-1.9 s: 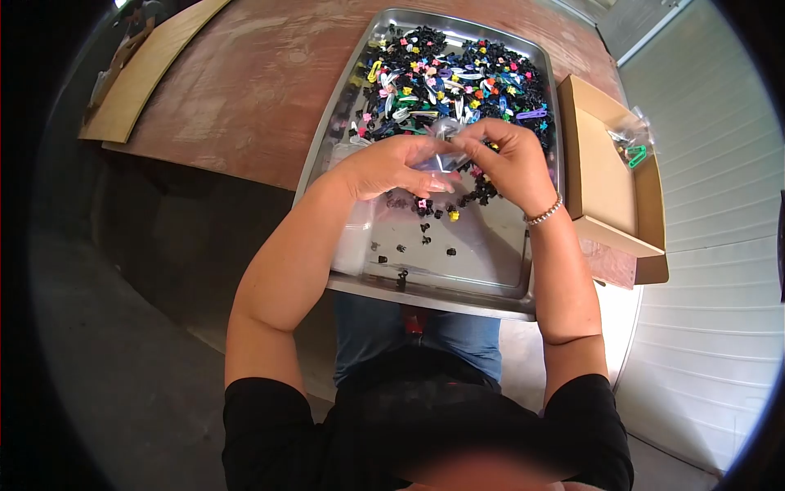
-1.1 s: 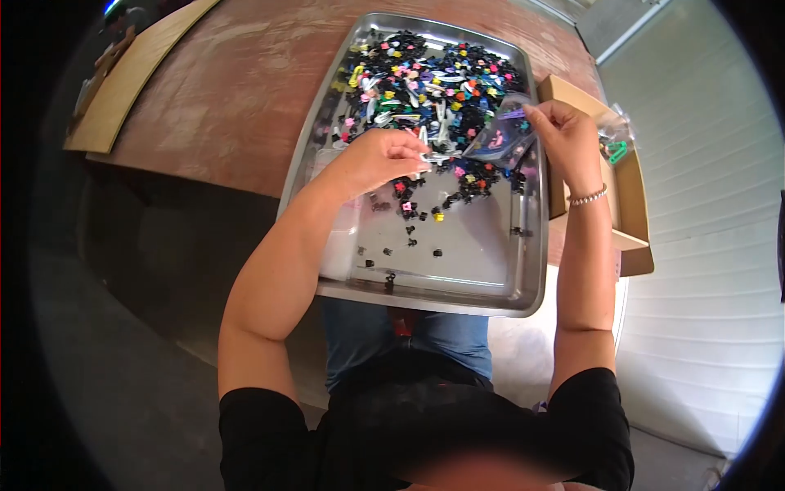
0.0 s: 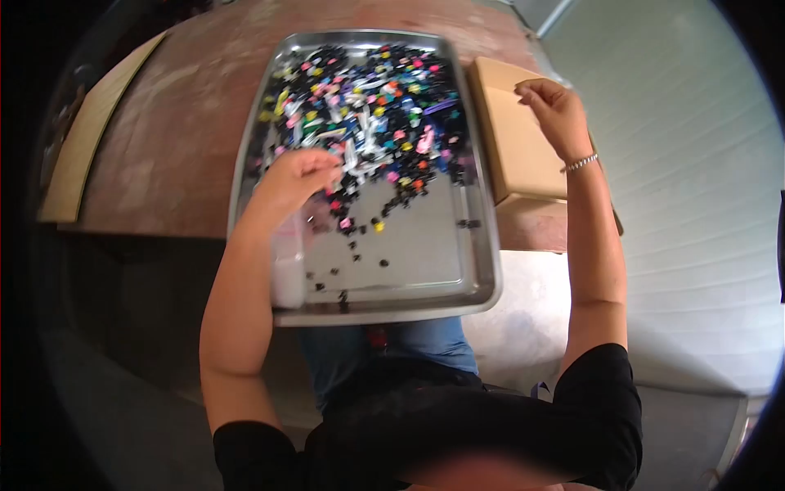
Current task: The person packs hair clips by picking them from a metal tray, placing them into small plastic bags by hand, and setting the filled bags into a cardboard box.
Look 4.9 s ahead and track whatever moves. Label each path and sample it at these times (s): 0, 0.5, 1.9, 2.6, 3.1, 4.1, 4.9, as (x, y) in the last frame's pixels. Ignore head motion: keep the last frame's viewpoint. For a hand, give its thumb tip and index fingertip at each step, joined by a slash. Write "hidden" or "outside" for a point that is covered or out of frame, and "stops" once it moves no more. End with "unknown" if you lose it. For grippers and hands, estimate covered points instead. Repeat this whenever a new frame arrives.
small clear plastic bag: hidden (296, 240) (321, 191) (335, 180) (360, 156) (321, 148) (321, 157)
bunch of small black claw clips: (400, 199) hidden hidden hidden hidden (389, 206) (384, 202)
left hand: (333, 173)/(339, 164) (314, 167)/(313, 171) (338, 177)/(338, 180) (339, 189)/(337, 190) (347, 207)/(350, 194) (329, 179)/(330, 160) (334, 187)/(336, 169)
right hand: (526, 92)/(521, 86) (321, 255)/(310, 245) (338, 171)/(332, 160) (342, 176)/(342, 171) (339, 194)/(336, 188) (385, 208)/(377, 194) (384, 212)/(379, 202)

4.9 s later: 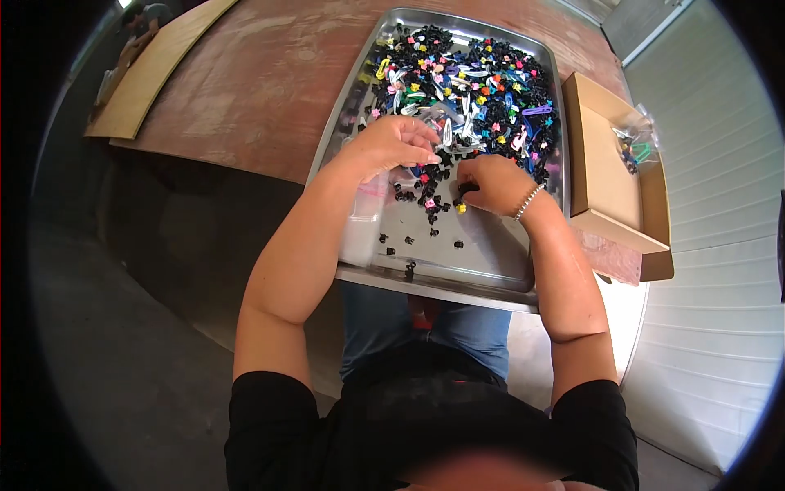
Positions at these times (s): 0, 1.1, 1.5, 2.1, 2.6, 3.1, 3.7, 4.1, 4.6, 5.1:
small clear plastic bag: (423, 128) (424, 103) (417, 100) (412, 97) (417, 103) (445, 133) (567, 112) (642, 141) (635, 151) (635, 151)
white snap hair clip: hidden (430, 155) (430, 155) (428, 149) (461, 111) (439, 142) (568, 110) hidden hidden hidden
left hand: (432, 159)/(435, 143) (430, 133)/(432, 121) (425, 128)/(426, 118) (420, 123)/(420, 116) (422, 128)/(419, 117) (442, 158)/(449, 148) (444, 143)/(451, 145) (448, 152)/(456, 150) (437, 134)/(443, 135) (417, 134)/(408, 144)
right hand: (471, 196)/(467, 186) (485, 144)/(485, 134) (468, 158)/(468, 148) (426, 159)/(438, 153) (465, 117)/(464, 114) (471, 112)/(474, 99) (584, 95)/(580, 102) (658, 146)/(658, 152) (635, 121)/(635, 115) (397, 216)/(383, 199)

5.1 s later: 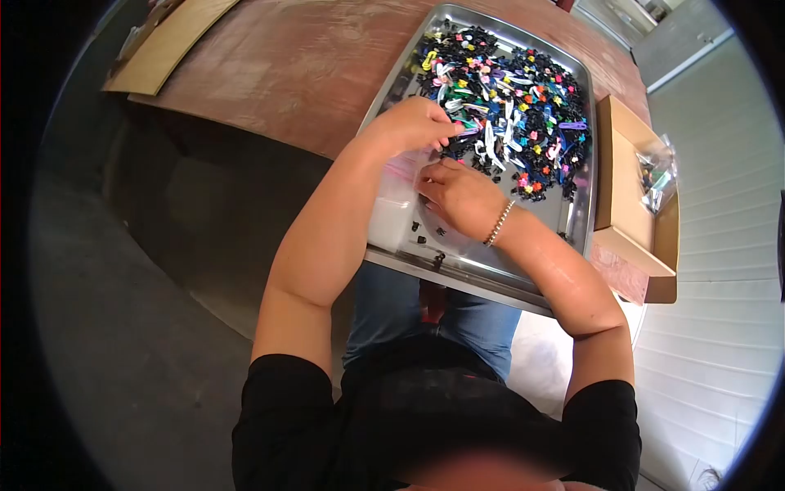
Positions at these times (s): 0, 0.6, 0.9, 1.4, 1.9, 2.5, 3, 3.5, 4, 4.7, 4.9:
small clear plastic bag: hidden (415, 184) (438, 200) (499, 156) (494, 126) (487, 145) (490, 149) (489, 157) (483, 150) (488, 146) (479, 129)
left hand: (466, 129)/(453, 138) (453, 145)/(430, 151) (453, 148)/(427, 150) (487, 113)/(479, 147) (482, 129)/(484, 133) (489, 147)/(484, 150) (490, 152)/(480, 157) (487, 159)/(484, 160) (474, 158)/(497, 129) (468, 156)/(478, 137) (465, 146)/(470, 127)
right hand: (434, 207)/(421, 188) (428, 210)/(423, 201) (465, 197)/(467, 192) (518, 147)/(521, 146) (532, 139)/(529, 130) (516, 141)/(522, 130) (518, 138)/(532, 129) (507, 157)/(507, 149) (499, 169)/(488, 157) (515, 164)/(520, 148) (506, 209)/(499, 191)

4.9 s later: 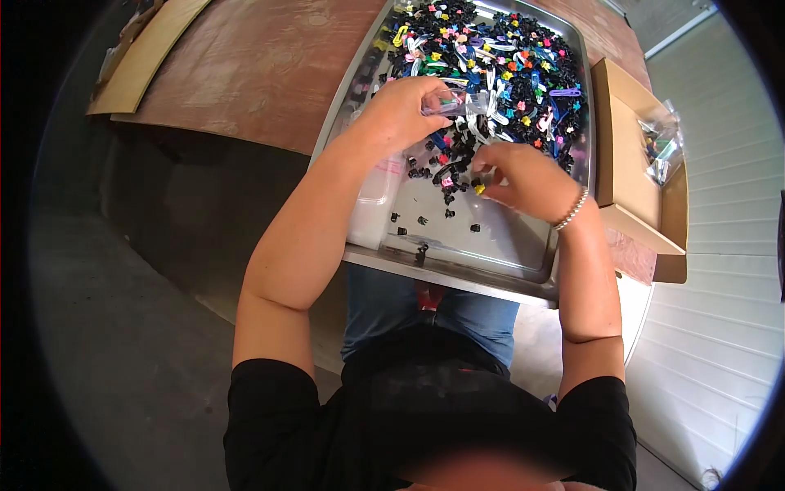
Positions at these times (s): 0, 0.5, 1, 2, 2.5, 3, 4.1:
small clear plastic bag: (455, 104) (450, 112) (449, 110) (469, 114) (466, 93) (468, 91) (456, 97)
small pink claw clip: (446, 182) (443, 185) (458, 180) (485, 118) hidden hidden hidden
left hand: (441, 124)/(445, 102) (444, 130)/(448, 105) (444, 132)/(448, 107) (463, 142)/(469, 114) (450, 122)/(452, 92) (445, 112)/(442, 85) (442, 112)/(439, 87)
right hand: (492, 191)/(482, 171) (459, 199)/(442, 180) (468, 193)/(458, 179) (488, 133)/(493, 112) (514, 131)/(511, 123) (442, 144)/(449, 139) (490, 137)/(488, 125)

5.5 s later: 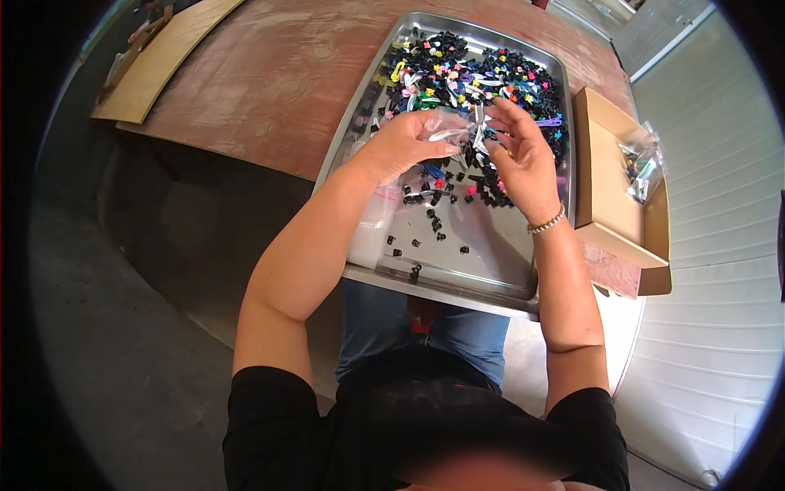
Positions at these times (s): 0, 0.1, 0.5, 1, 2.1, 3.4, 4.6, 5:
small clear plastic bag: (451, 125) (454, 129) (494, 131) (556, 124) (644, 176) stops
left hand: (455, 151)/(466, 125) (455, 154)/(468, 132) (457, 150)/(467, 140) (456, 159)/(467, 150) (491, 196)/(520, 198) unknown
right hand: (484, 143)/(495, 101) (474, 153)/(484, 103) (508, 128)/(511, 125) (572, 111)/(578, 117) (584, 291)/(621, 284) (467, 340)/(479, 317) (485, 324)/(501, 303) (482, 322)/(499, 300)

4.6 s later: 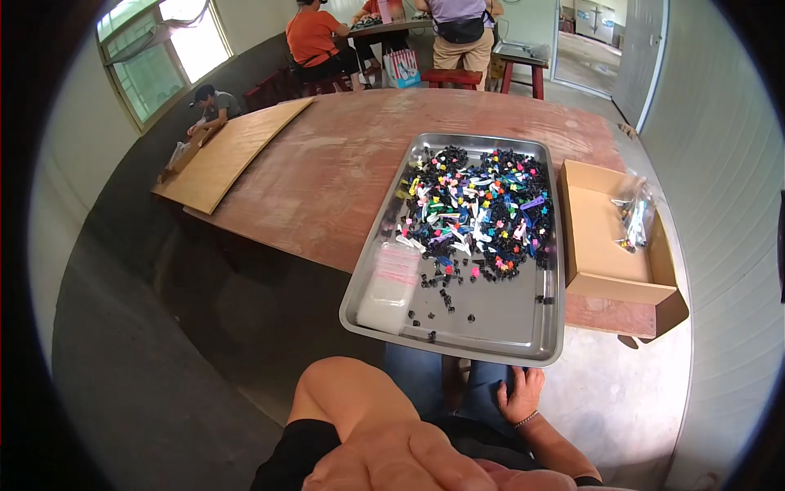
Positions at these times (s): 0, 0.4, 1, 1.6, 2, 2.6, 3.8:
right hand: (504, 387)/(516, 365) (501, 385)/(514, 363) (496, 382)/(507, 360) (485, 383)/(492, 363) (481, 386)/(476, 369) (500, 363)/(494, 347) (499, 394)/(491, 380)

